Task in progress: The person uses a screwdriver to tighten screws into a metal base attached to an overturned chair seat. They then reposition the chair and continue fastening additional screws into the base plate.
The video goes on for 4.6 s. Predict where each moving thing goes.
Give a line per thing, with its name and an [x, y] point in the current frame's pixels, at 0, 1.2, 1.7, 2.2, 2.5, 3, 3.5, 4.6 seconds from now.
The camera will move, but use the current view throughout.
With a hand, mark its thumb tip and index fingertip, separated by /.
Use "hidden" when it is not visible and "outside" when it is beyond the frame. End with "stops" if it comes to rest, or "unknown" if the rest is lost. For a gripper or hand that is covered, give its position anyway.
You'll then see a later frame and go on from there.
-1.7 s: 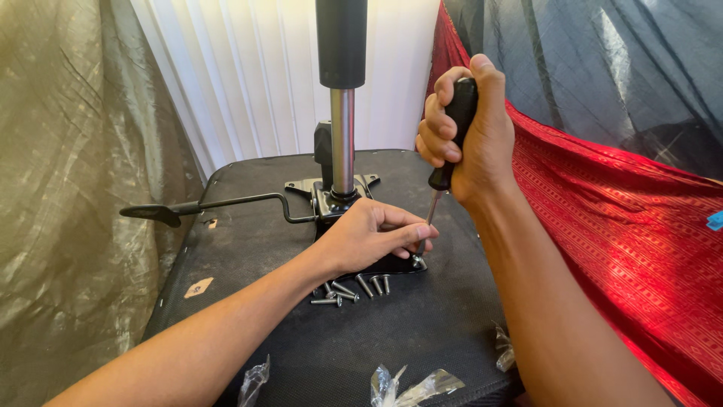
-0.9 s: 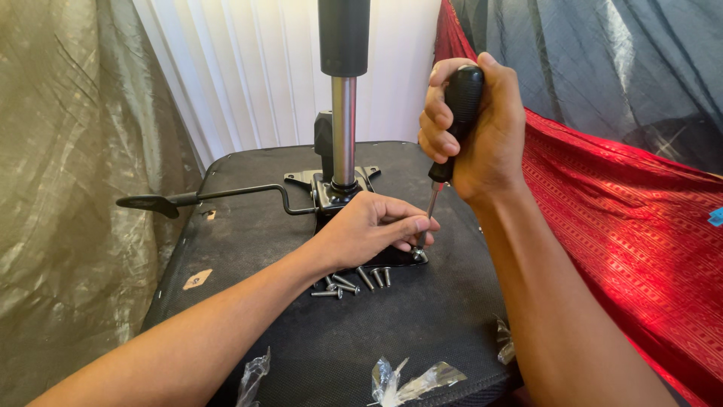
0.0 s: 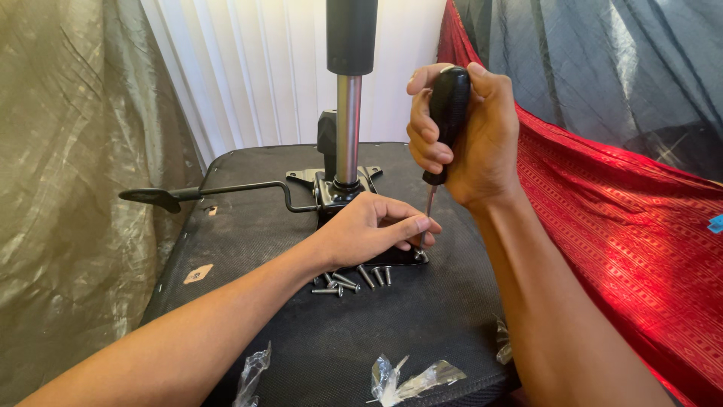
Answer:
black-handled screwdriver: [438, 161] [450, 158] [449, 159] [454, 161] [445, 159] stops
left hand: [425, 220]/[435, 229] [436, 212]/[448, 217] [442, 205]/[446, 207] [444, 199]/[453, 201] [437, 200]/[451, 202] [435, 198]/[453, 206] [432, 197]/[452, 205] [437, 210]/[448, 209]
right hand: [481, 60]/[419, 94] [493, 61]/[453, 92] [480, 63]/[444, 91] [469, 67]/[461, 95] [482, 63]/[437, 96] [503, 66]/[438, 90] [461, 69]/[449, 100] [450, 76]/[452, 90]

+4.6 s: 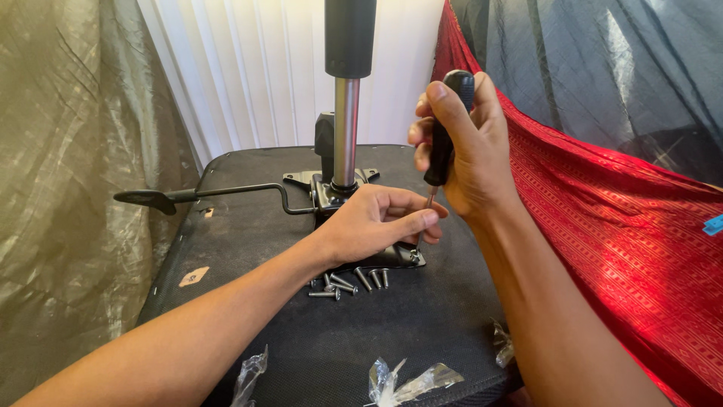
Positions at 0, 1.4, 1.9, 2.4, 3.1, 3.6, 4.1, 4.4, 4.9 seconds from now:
left hand: [430, 214]/[441, 213] [427, 216]/[438, 217] [426, 222]/[435, 222] [424, 212]/[427, 209] [426, 213]/[436, 213] [426, 213]/[435, 209] [424, 212]/[436, 212] [423, 212]/[436, 212] [421, 211]/[437, 220]
right hand: [442, 82]/[445, 95] [430, 89]/[440, 99] [442, 80]/[426, 98] [430, 87]/[436, 103] [458, 80]/[449, 99] [473, 77]/[457, 104] [459, 77]/[453, 96] [488, 63]/[439, 98] [445, 76]/[456, 101]

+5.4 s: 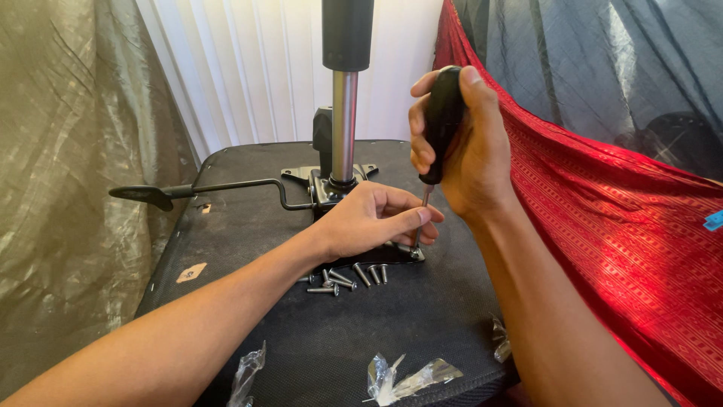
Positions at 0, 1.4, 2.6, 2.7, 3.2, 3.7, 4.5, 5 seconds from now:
black-handled screwdriver: [434, 159] [430, 158] [447, 160] [451, 160] [441, 159] stops
right hand: [475, 70]/[423, 95] [457, 69]/[423, 93] [495, 60]/[447, 96] [505, 56]/[453, 98] [487, 59]/[434, 104] [473, 61]/[440, 116] [418, 76]/[439, 106] [485, 64]/[434, 107]

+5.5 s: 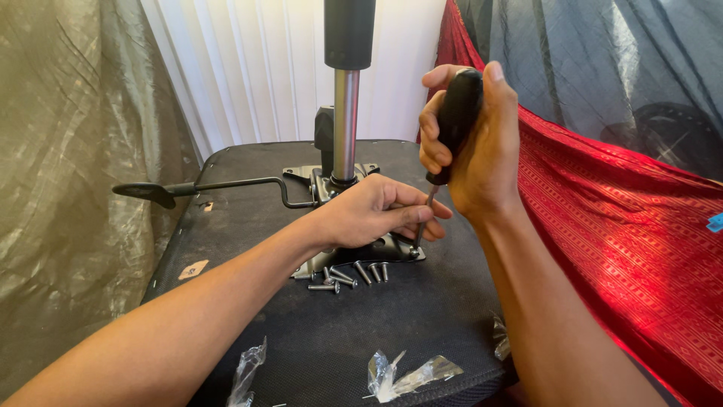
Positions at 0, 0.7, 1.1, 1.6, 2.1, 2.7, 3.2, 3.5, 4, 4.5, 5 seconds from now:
black-handled screwdriver: [443, 159] [438, 160] [429, 162] [445, 161] [439, 162] [436, 162] [442, 160] [432, 161] [437, 162] [441, 164] [427, 162]
left hand: [430, 212]/[447, 216] [445, 200]/[433, 199] [432, 202]/[433, 202] [445, 214]/[440, 208] [434, 207]/[431, 209] [430, 204]/[442, 210] [440, 227]/[443, 214] [436, 211]/[431, 207] [431, 207]/[438, 218] [438, 206]/[447, 197] [427, 194]/[449, 191]
right hand: [496, 59]/[434, 83] [492, 59]/[419, 75] [429, 87]/[429, 98] [491, 53]/[427, 97] [440, 81]/[453, 98] [468, 62]/[430, 101] [498, 64]/[429, 88] [446, 70]/[419, 94] [483, 65]/[421, 91] [420, 78]/[447, 102] [435, 86]/[418, 105]

